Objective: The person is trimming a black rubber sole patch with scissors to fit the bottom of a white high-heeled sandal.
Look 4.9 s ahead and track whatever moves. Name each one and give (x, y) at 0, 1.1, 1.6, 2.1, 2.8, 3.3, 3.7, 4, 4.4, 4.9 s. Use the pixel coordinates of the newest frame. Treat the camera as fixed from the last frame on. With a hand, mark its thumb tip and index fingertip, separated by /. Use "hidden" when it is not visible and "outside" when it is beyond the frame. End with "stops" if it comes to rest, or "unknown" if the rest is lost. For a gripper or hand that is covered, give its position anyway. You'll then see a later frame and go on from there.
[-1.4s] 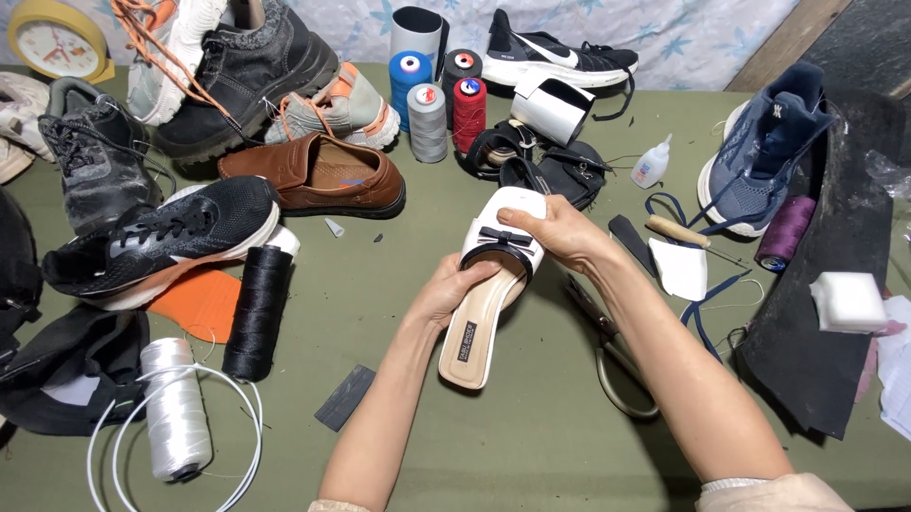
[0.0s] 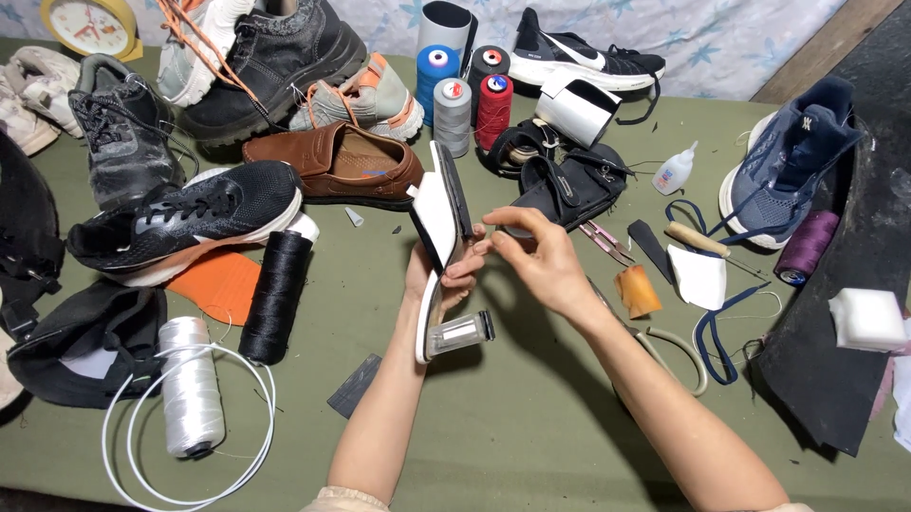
white high-heeled sandal with black sole patch: (440, 253) (512, 272) (534, 266) (571, 279) (593, 290) (525, 282) (532, 278) (549, 236) (508, 277) (499, 284)
left hand: (431, 230)/(478, 231) (495, 257)/(493, 247) (524, 259)/(521, 232) (496, 229)/(506, 221) (490, 228)/(496, 220) (478, 218)/(505, 211) (475, 219)/(505, 202) (469, 240)/(499, 199) (439, 215)/(504, 203) (453, 219)/(493, 211)
right hand: (493, 236)/(485, 215) (514, 266)/(520, 257) (537, 253)/(533, 256) (553, 273)/(559, 282) (581, 257)/(521, 241) (521, 259)/(545, 229) (530, 259)/(562, 225) (546, 276)/(573, 219) (534, 224)/(573, 169) (481, 201)/(491, 181)

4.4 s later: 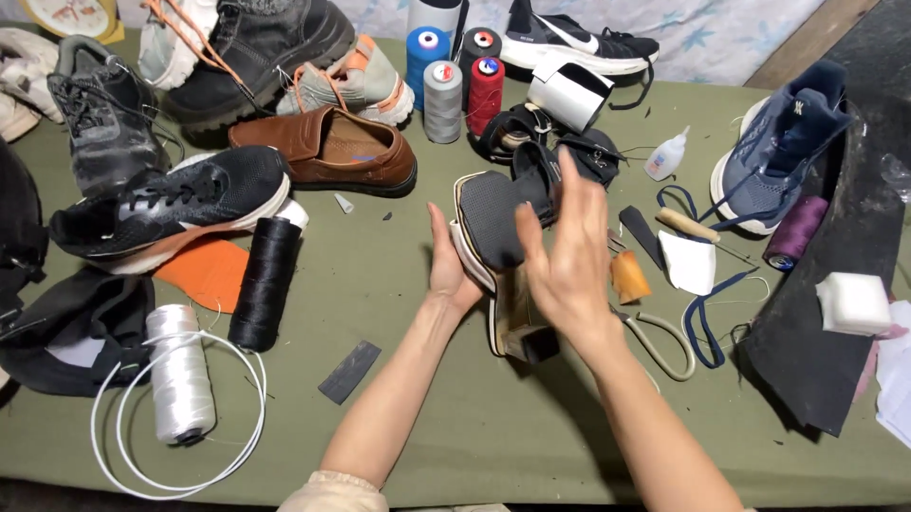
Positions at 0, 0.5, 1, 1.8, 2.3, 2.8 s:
white high-heeled sandal with black sole patch: (501, 263) (492, 269) (491, 273) (485, 278) (485, 280) (486, 289)
left hand: (431, 201)/(497, 189) (446, 205)/(486, 197) (429, 206)/(482, 197) (429, 203)/(477, 195) (429, 205)/(477, 195) (432, 212)/(470, 201)
right hand: (525, 207)/(564, 151) (473, 186)/(483, 166) (485, 171)/(481, 184) (507, 149)/(460, 184) (490, 155)/(463, 191) (433, 202)/(456, 178)

